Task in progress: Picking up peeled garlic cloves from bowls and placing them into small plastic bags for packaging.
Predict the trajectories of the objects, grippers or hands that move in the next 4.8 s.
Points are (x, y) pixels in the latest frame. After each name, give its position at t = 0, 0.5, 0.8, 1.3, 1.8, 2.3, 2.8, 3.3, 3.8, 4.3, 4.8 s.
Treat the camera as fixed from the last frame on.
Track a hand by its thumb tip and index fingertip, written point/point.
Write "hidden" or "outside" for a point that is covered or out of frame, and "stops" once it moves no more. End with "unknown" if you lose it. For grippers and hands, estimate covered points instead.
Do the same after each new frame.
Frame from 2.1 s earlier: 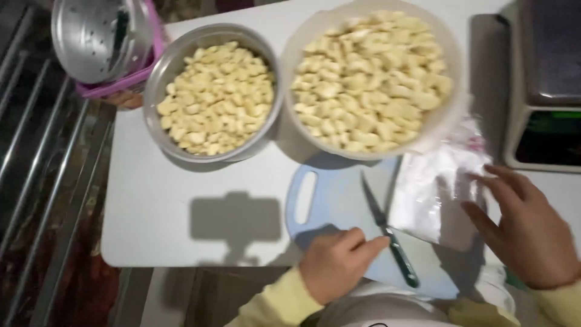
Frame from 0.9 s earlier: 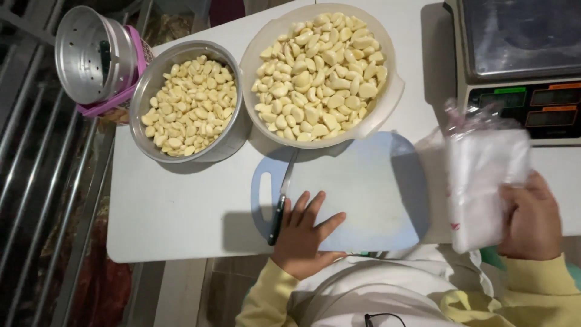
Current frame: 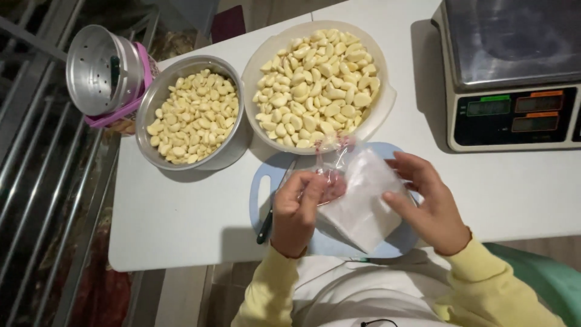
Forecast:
pack of plastic bags with red print: (357, 195) (350, 198) (348, 182) (349, 191) (363, 190) (359, 188) (359, 189) (356, 189) (352, 189) (353, 186) (358, 184)
left hand: (319, 179)/(325, 184) (345, 209)/(309, 134) (305, 172)/(303, 169) (352, 188)/(349, 163) (343, 174)/(346, 168) (345, 178)/(341, 161) (321, 182)/(326, 169) (323, 183)/(326, 173) (326, 182)/(330, 172) (340, 182)/(336, 173) (336, 179)/(338, 170)
right hand: (385, 197)/(399, 153) (376, 195)/(367, 189) (386, 195)/(386, 154) (387, 181)/(379, 160) (402, 175)/(390, 169) (397, 187)/(388, 194) (386, 170)/(374, 141) (383, 168)/(378, 161) (371, 161)/(370, 156) (375, 142)/(380, 139) (365, 140)/(373, 135)

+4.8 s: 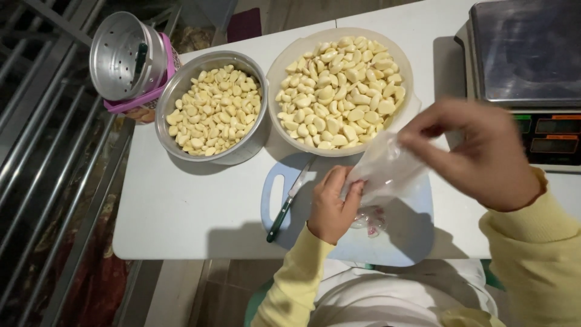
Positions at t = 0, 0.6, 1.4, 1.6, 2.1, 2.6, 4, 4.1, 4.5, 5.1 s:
pack of plastic bags with red print: (377, 189) (374, 189) (377, 178) (375, 181) (376, 182) (376, 185) (360, 181) (359, 182) (350, 182) (358, 190)
small clear plastic bag: (389, 162) (388, 150) (394, 135) (390, 133) (398, 132) (402, 135) (397, 93) (405, 88) (292, 84) (329, 172)
left hand: (356, 182)/(358, 173) (356, 181)/(354, 170) (354, 164)/(352, 147) (351, 160)/(354, 154) (354, 161)/(355, 148) (356, 167)/(365, 152) (355, 122)/(352, 119) (355, 116)/(351, 116) (236, 105)/(237, 97) (327, 187)/(317, 152)
right hand: (397, 143)/(406, 139) (415, 134)/(417, 112) (402, 156)/(420, 162) (408, 155)/(421, 152) (416, 134)/(415, 131) (396, 100)/(397, 99) (376, 174)/(366, 175) (376, 171)/(364, 174) (370, 166)/(354, 162) (380, 176)/(372, 166)

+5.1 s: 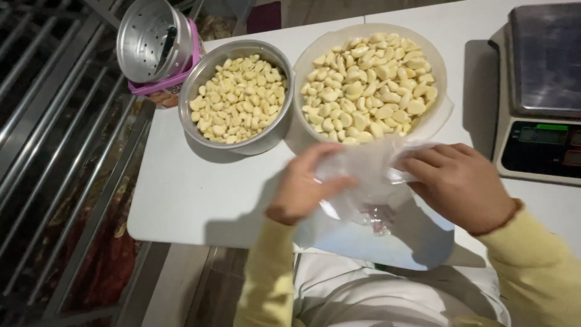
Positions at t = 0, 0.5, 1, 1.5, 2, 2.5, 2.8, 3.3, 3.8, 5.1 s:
pack of plastic bags with red print: (381, 189) (392, 226) (322, 202) (272, 206) (242, 201) (242, 201) (242, 201) (247, 194) (264, 200) (264, 200)
small clear plastic bag: (356, 168) (405, 187) (328, 133) (258, 125) (320, 189) (343, 186) (357, 170) (454, 169) (470, 168) (468, 76)
left hand: (353, 183)/(344, 147) (369, 191)/(387, 169) (288, 153)/(295, 142) (250, 141)/(253, 145) (266, 143)/(286, 142) (305, 163)/(304, 156) (258, 178)/(249, 158) (309, 159)/(303, 152) (331, 164)/(334, 166) (497, 266)/(509, 270)
right hand: (407, 177)/(399, 166) (408, 179)/(409, 179) (352, 176)/(343, 157) (289, 187)/(290, 160) (344, 158)/(348, 157) (375, 156)/(380, 160) (420, 161)/(420, 148) (485, 141)/(496, 151) (495, 138)/(503, 146) (520, 46)/(522, 56)

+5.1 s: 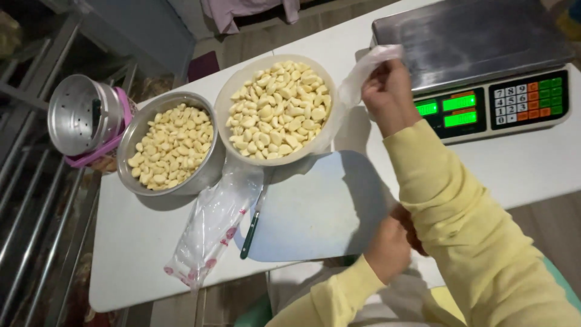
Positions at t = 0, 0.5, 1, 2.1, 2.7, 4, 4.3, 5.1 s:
small clear plastic bag: (359, 80) (360, 88) (361, 108) (294, 106) (221, 113) (314, 196) (285, 217) (271, 222)
left hand: (418, 227)/(425, 227) (443, 267)/(428, 243) (378, 172)/(341, 137) (267, 75)/(273, 72) (180, 95)/(198, 91) (241, 179)/(233, 175) (215, 184)/(220, 178) (334, 187)/(334, 176)
right hand: (384, 49)/(390, 56) (368, 74)/(369, 68) (357, 89)/(362, 99) (246, 303)/(249, 306) (275, 296)/(276, 298) (366, 161)/(361, 157) (352, 225)/(340, 174) (326, 221)/(330, 184)

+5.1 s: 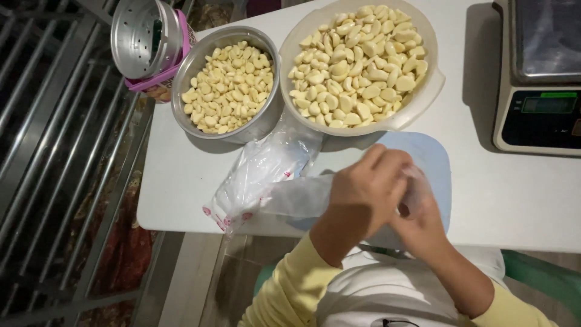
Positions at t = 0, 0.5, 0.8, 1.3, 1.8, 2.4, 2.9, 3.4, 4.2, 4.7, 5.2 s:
small clear plastic bag: (318, 195) (385, 172) (346, 167) (336, 171) (375, 178) (385, 165) (383, 175) (369, 161) (362, 157) (363, 151) (364, 151)
left hand: (403, 178)/(408, 166) (365, 131)/(364, 120) (281, 110)/(272, 109) (259, 135)/(239, 125) (341, 200)/(348, 183) (416, 187)/(402, 170) (361, 165)/(355, 165) (383, 179)/(374, 180) (323, 157)/(341, 136) (327, 152)/(337, 129) (324, 152)/(340, 131)
right hand: (376, 209)/(394, 170) (374, 224)/(379, 180) (404, 214)/(398, 171) (421, 179)/(414, 167) (429, 164)/(426, 167) (414, 184)/(417, 184) (423, 174)/(449, 170) (404, 174)/(393, 136) (361, 108)/(358, 105) (383, 87)/(369, 79) (324, 120)/(314, 98)

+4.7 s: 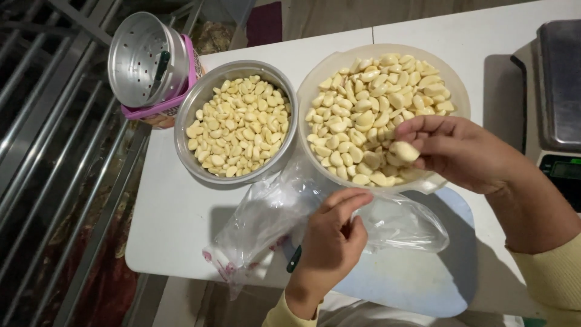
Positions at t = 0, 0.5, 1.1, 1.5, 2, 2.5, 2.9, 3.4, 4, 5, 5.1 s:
small clear plastic bag: (399, 223) (400, 222) (402, 226) (404, 225) (407, 228) (411, 232) (411, 228) (405, 232) (419, 236) stops
small handful of peeled garlic cloves: (405, 152) hidden hidden hidden (409, 120) (392, 161) (415, 164) (398, 231) (398, 239) (392, 237) (392, 237)
left hand: (357, 219)/(370, 196) (353, 217)/(371, 196) (357, 218)/(374, 199) (359, 220)/(375, 200) (361, 222)/(381, 203) (366, 223)/(385, 204) (369, 223)/(384, 199) (388, 237)/(403, 198) (383, 234)/(396, 199) (378, 232)/(389, 196) (377, 232)/(389, 196)
right hand: (413, 146)/(397, 135) (351, 179)/(338, 153) (366, 139)/(365, 148) (336, 135)/(334, 122) (398, 107)/(375, 119) (378, 176)/(369, 163) (415, 151)/(399, 162) (414, 265)/(391, 216) (381, 145)/(351, 145) (382, 132)/(374, 136) (374, 163)/(361, 153)

